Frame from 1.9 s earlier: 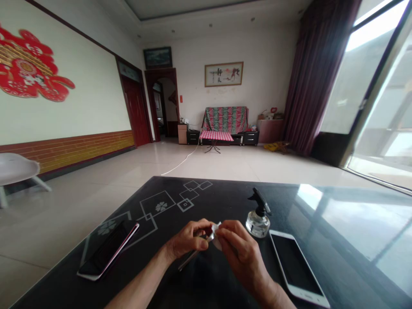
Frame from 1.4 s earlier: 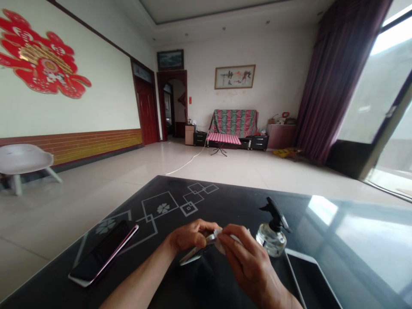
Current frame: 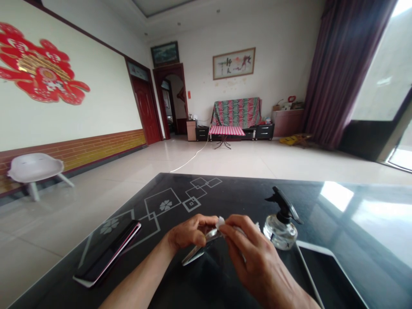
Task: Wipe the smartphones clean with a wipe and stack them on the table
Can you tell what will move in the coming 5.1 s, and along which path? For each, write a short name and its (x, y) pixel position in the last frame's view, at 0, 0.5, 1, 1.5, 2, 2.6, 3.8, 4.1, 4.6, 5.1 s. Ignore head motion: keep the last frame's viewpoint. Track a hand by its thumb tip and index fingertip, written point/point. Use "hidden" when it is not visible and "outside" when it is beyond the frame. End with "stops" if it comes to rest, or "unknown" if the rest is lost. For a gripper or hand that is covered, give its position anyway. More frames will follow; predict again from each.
white smartphone: (201, 247) (210, 239) (219, 250) (224, 236) (224, 232) (224, 230) (202, 238) (211, 249) (209, 251) (206, 248)
crumpled white wipe: (221, 223) (228, 222) (233, 217) (238, 240) (239, 250) (241, 247) (240, 236) (244, 234) (243, 236) (232, 259)
left hand: (207, 244)/(224, 232) (205, 222)/(222, 215) (219, 236)/(234, 225) (232, 238)/(233, 212) (235, 241)/(230, 209) (237, 243)/(232, 209) (220, 233)/(207, 224) (222, 274)/(220, 242) (204, 257)/(219, 223) (191, 233)/(194, 229)
right hand: (233, 238)/(216, 224) (236, 225)/(230, 222) (238, 225)/(232, 222) (236, 230)/(232, 227) (235, 228)/(232, 224) (238, 224)/(234, 222) (241, 221)/(239, 220) (244, 219)/(243, 219) (242, 222)/(241, 221) (228, 245)/(225, 247)

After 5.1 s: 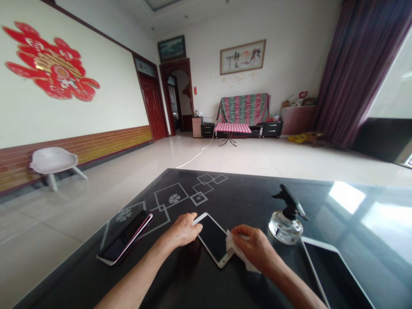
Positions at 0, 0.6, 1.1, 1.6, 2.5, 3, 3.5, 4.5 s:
white smartphone: (213, 239) (216, 240) (216, 235) (215, 225) stops
crumpled white wipe: (239, 250) (244, 232) (246, 228) (247, 223) (239, 236) (240, 238) (241, 239) (235, 228)
left hand: (200, 225)/(202, 221) (231, 239)/(212, 209) (220, 253)/(225, 217) (217, 241)/(225, 209) stops
right hand: (235, 237)/(232, 239) (241, 217)/(240, 218) (246, 215)/(245, 214) (249, 217)/(247, 210) (236, 225)/(231, 222) (238, 225)/(232, 224) (239, 225)/(232, 222) (239, 228)/(234, 227)

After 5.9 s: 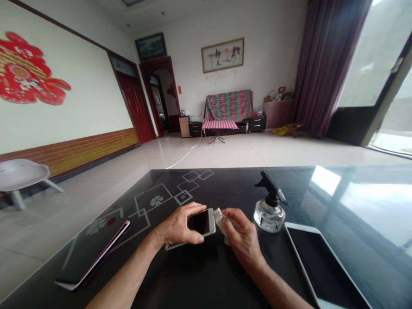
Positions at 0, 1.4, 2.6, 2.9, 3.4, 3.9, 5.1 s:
white smartphone: (195, 226) (199, 228) (191, 218) (192, 220) (187, 223) (197, 261) (186, 284)
crumpled white wipe: (221, 221) (218, 220) (215, 223) (217, 220) (219, 234) (221, 244) (221, 244)
left hand: (200, 240)/(209, 208) (206, 245)/(213, 208) (196, 227)/(200, 196) (198, 231)/(201, 198) (196, 231)/(196, 195) (202, 289)/(214, 232) (155, 276)/(163, 253)
right hand: (224, 218)/(221, 217) (223, 220)/(218, 219) (221, 220)/(216, 221) (221, 220)/(214, 218) (219, 246)/(210, 234) (225, 272)/(221, 245) (209, 297)/(205, 276)

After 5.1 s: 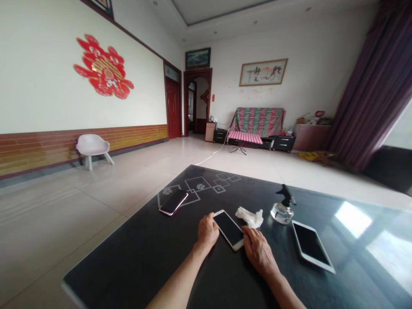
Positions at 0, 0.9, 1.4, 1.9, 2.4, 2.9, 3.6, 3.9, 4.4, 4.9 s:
white smartphone: (229, 229) (229, 227) (229, 227) (228, 225) stops
left hand: (211, 222)/(214, 214) (216, 220)/(221, 214) (218, 219)/(222, 215) (216, 219)/(220, 214) (216, 218)/(219, 215) (216, 218)/(218, 215) (216, 221)/(220, 216) (216, 220)/(219, 215) (218, 221)/(218, 217) (220, 222)/(220, 220)
right hand: (244, 235)/(240, 228) (244, 231)/(238, 227) (243, 232)/(237, 227) (240, 238)/(237, 224) (241, 246)/(236, 226) (239, 243)/(235, 225) (238, 238)/(235, 224) stops

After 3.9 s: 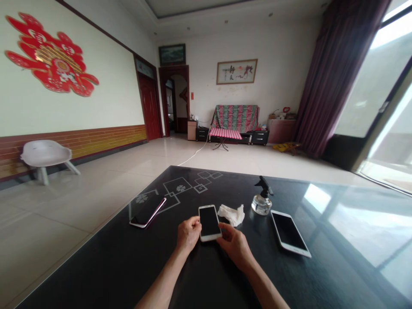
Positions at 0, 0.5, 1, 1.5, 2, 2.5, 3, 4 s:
white smartphone: (209, 222) (210, 222) (209, 224) (219, 221) (302, 232) (303, 228) (300, 228) (298, 230)
left hand: (197, 223)/(201, 217) (200, 224)/(200, 220) (201, 226)/(201, 223) (207, 223)/(205, 216) (283, 232)/(285, 227) (285, 229)/(288, 230) (282, 229)/(284, 231) (275, 228)/(280, 233)
right hand: (218, 237)/(217, 224) (217, 238)/(217, 226) (217, 241)/(214, 229) (226, 243)/(221, 228) (316, 256)/(301, 237) (315, 249)/(306, 233) (312, 248)/(303, 235) (305, 255)/(298, 232)

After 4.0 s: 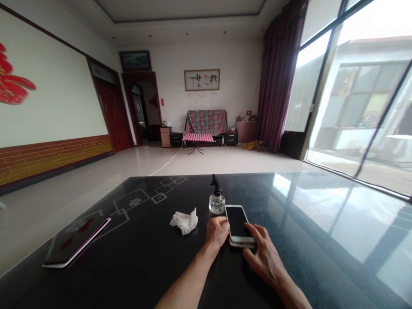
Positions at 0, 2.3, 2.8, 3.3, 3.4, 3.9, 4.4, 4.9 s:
white smartphone: (238, 223) (209, 230) stops
dark blue smartphone: (79, 239) (85, 233) (92, 231) (96, 228) (98, 226) (140, 233) (159, 248) (159, 251)
left hand: (226, 225)/(230, 229) (88, 232)/(89, 219) (85, 242)/(74, 232) (81, 245)/(72, 229) (81, 243)/(73, 226) (123, 255)/(124, 229) (152, 278)/(146, 240) (152, 287)/(150, 242)
right hand: (249, 247)/(245, 225) (180, 256)/(175, 247) (104, 236)/(102, 222) (110, 223)/(105, 211) (112, 221)/(109, 209) (155, 230)/(152, 219) (169, 241)/(164, 225) (171, 232)/(165, 223)

